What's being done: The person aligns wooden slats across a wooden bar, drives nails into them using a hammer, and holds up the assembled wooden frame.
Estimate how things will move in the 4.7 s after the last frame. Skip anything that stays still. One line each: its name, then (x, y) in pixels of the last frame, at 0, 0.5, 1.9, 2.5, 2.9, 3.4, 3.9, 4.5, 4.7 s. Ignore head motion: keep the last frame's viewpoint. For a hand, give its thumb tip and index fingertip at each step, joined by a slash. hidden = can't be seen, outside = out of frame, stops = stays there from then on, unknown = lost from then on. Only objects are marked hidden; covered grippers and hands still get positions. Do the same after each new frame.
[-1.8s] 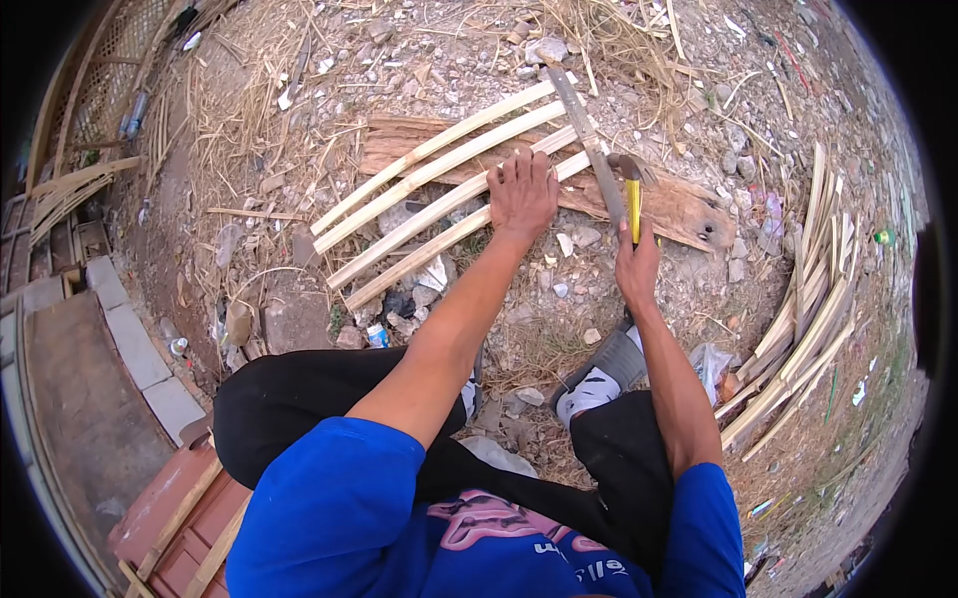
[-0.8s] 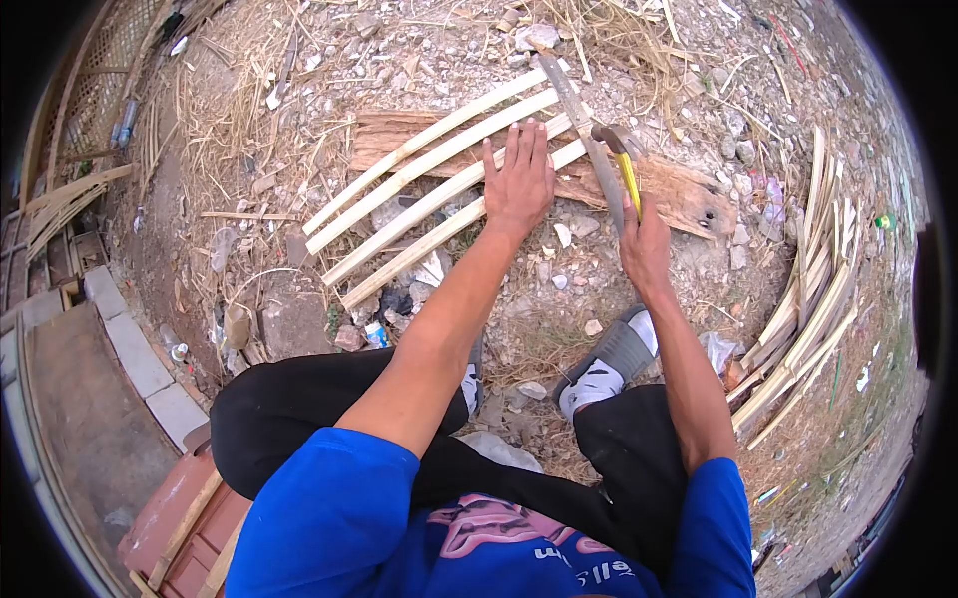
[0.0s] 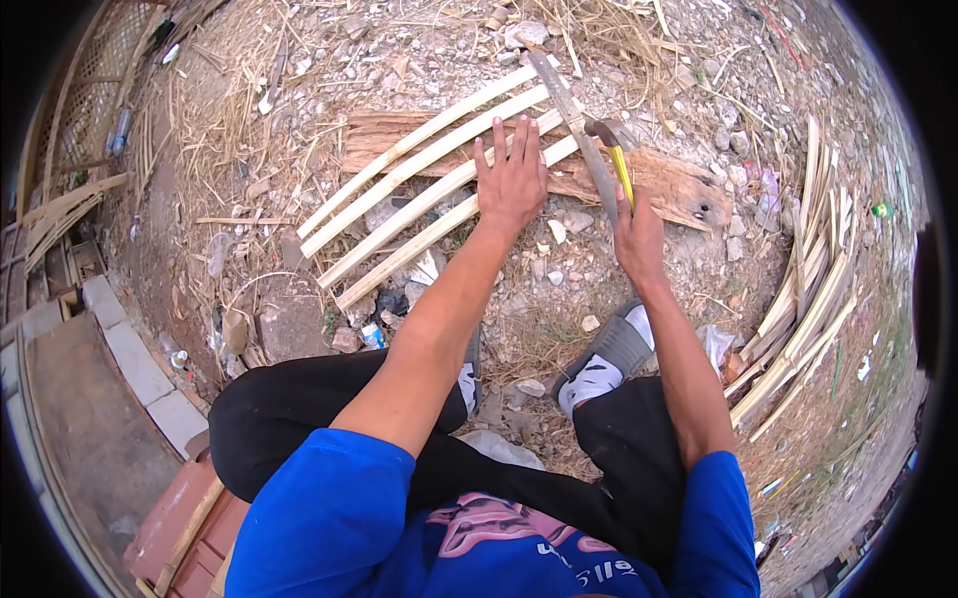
claw hammer with yellow and black handle: (623, 176) (632, 166) (798, 355) (685, 100) (604, 187) (587, 187) (595, 177) (595, 178) (622, 167)
right hand: (622, 191)/(626, 196) (629, 182)/(634, 188) (793, 383)/(769, 386) (677, 107)/(676, 128) (590, 187)/(596, 194) (572, 192)/(581, 196) (579, 185)/(586, 188) (581, 185)/(588, 193) (599, 175)/(599, 185)

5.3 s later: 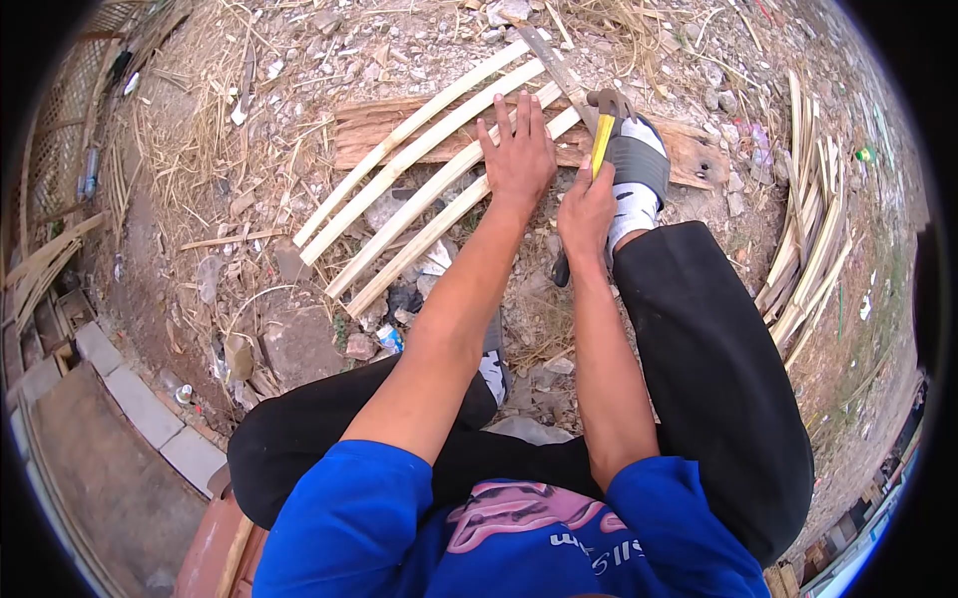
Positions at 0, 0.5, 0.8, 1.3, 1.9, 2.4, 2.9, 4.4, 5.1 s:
claw hammer with yellow and black handle: (597, 155) (613, 166) (618, 154) (605, 160) (609, 159) (598, 160) (612, 153) (640, 157) (632, 142)
wooden frame of four slats on a crossbar: (472, 133) hidden hidden hidden hidden (475, 134) (474, 135) (492, 128) (492, 125)
right hand: (588, 158)/(592, 166) (591, 171)/(598, 180) (604, 157)/(606, 167) (586, 166)/(592, 177) (590, 164)/(595, 177) (588, 166)/(594, 177) (594, 156)/(597, 170) (632, 166)/(628, 172) (623, 149)/(620, 158)

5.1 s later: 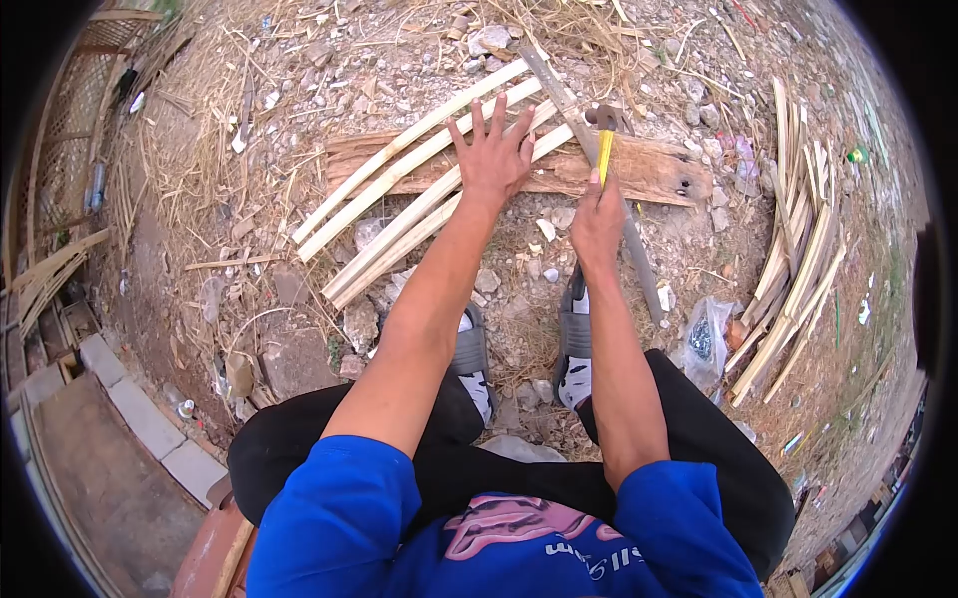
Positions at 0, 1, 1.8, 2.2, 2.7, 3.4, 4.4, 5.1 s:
claw hammer with yellow and black handle: (603, 166) (599, 173) (592, 176) (611, 167) (623, 162) (615, 179) (623, 175) (591, 174)
wooden frame of four slats on a crossbar: (470, 155) hidden hidden (471, 153) (474, 151) (485, 138) (480, 144) (478, 144)

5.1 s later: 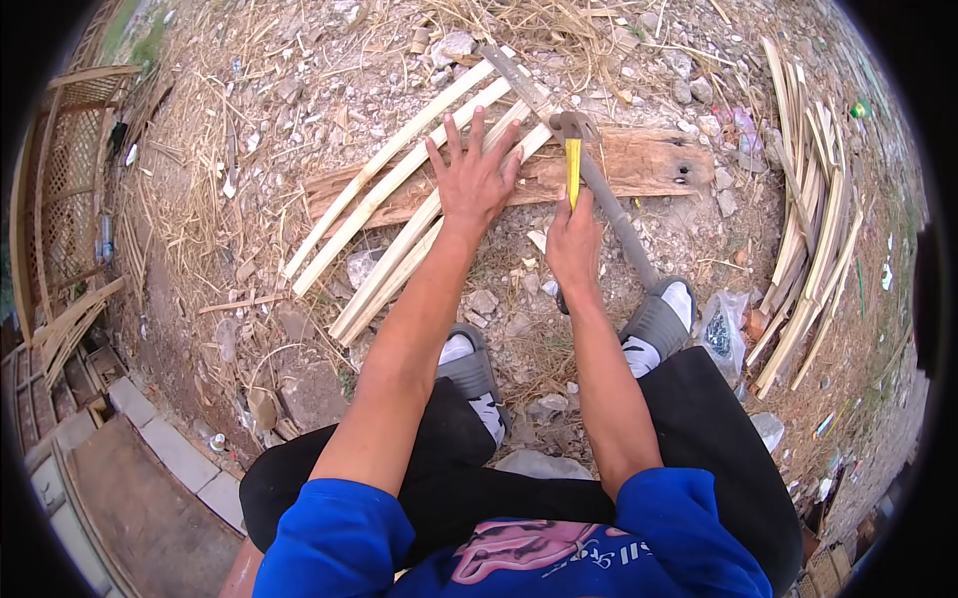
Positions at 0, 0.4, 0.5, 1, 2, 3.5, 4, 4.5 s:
claw hammer with yellow and black handle: (573, 179) (588, 169) (595, 165) (588, 167) (612, 198) (625, 158) (629, 120) hidden
wooden frame of four slats on a crossbar: (451, 164) (450, 167) (454, 164) (452, 165) (446, 166) (443, 150) (319, 150) (89, 534)
left hand: (517, 155)/(516, 123) (521, 154)/(509, 113) (521, 157)/(508, 117) (521, 152)/(497, 111) (473, 172)/(458, 135) (474, 197)/(457, 181) (390, 218)/(350, 208) (142, 517)/(68, 479)
right hand: (565, 190)/(570, 197) (573, 178)/(580, 186) (572, 181)/(579, 188) (578, 175)/(589, 181) (600, 205)/(605, 208) (600, 201)/(624, 182) (623, 208)/(648, 157) unknown

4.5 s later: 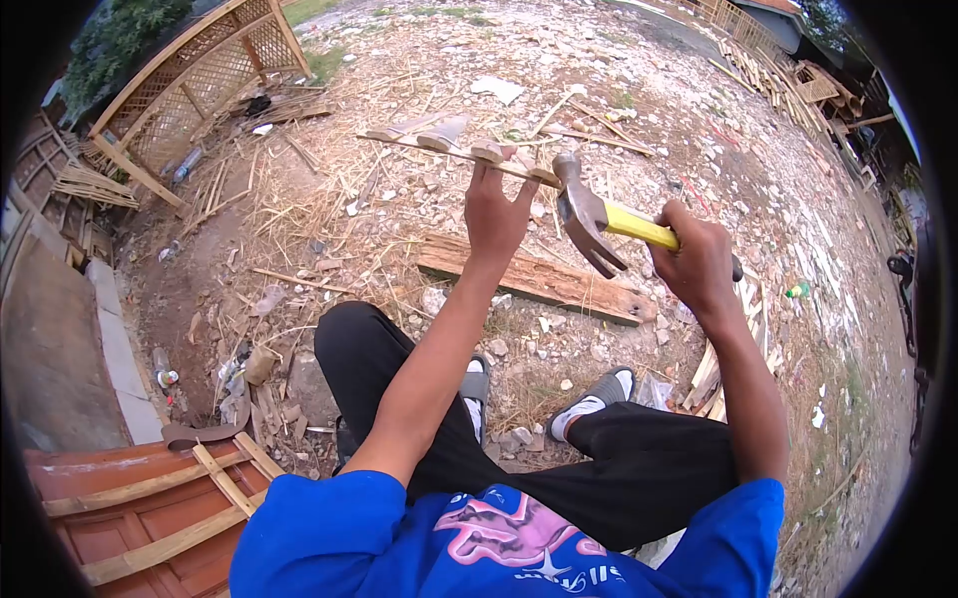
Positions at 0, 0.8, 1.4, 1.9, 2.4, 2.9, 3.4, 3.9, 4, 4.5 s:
claw hammer with yellow and black handle: (644, 229) (641, 301) (623, 345) (620, 338) (609, 343) (603, 340) (591, 314) (586, 315) stops
wooden frame of four slats on a crossbar: (479, 158) (543, 248) (535, 264) (542, 251) (536, 253) (531, 252) stops
left hand: (530, 180)/(512, 158) (528, 268)/(495, 232) (535, 297)/(501, 265) (544, 283)/(507, 255) (549, 275)/(554, 257) (556, 274)/(564, 262) (559, 279)/(564, 261) stops
right hand: (654, 232)/(665, 230) (650, 292)/(651, 285) (620, 348)/(625, 352) (614, 339)/(617, 345) (606, 346)/(610, 349) (605, 348)/(609, 343) (593, 322)/(599, 314) (589, 323)/(591, 326) stops

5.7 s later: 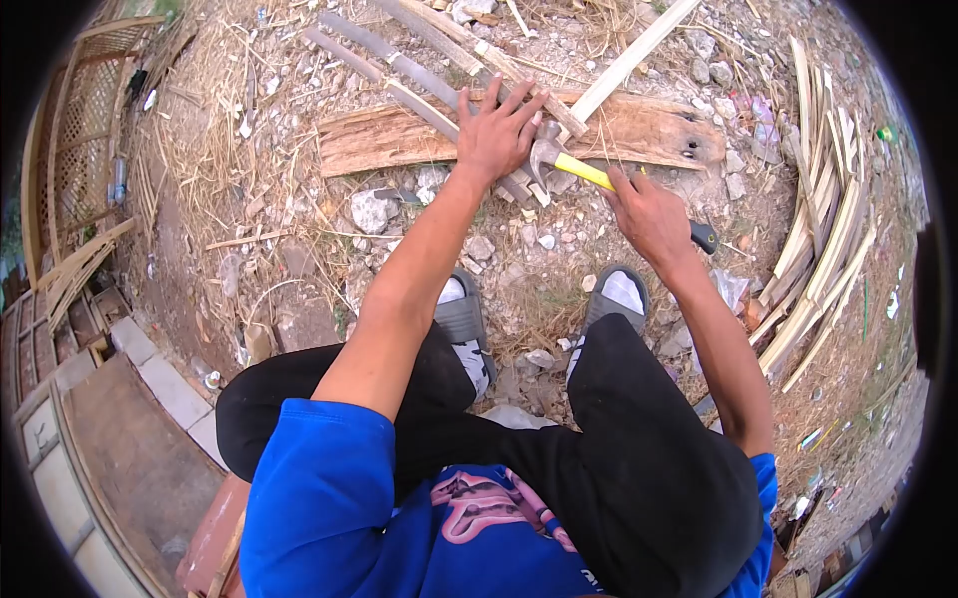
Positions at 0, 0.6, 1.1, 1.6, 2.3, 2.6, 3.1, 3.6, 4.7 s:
claw hammer with yellow and black handle: (596, 178) (595, 173) (597, 170) (586, 181) (603, 160) (602, 165) (604, 157) (623, 166) (602, 152)
right hand: (606, 197)/(614, 175) (602, 195)/(610, 175) (605, 188)/(614, 175) (599, 197)/(606, 181) (605, 183)/(609, 179) (607, 185)/(613, 173) (614, 177)/(620, 166) (627, 180)/(630, 172) (610, 174)/(618, 183)

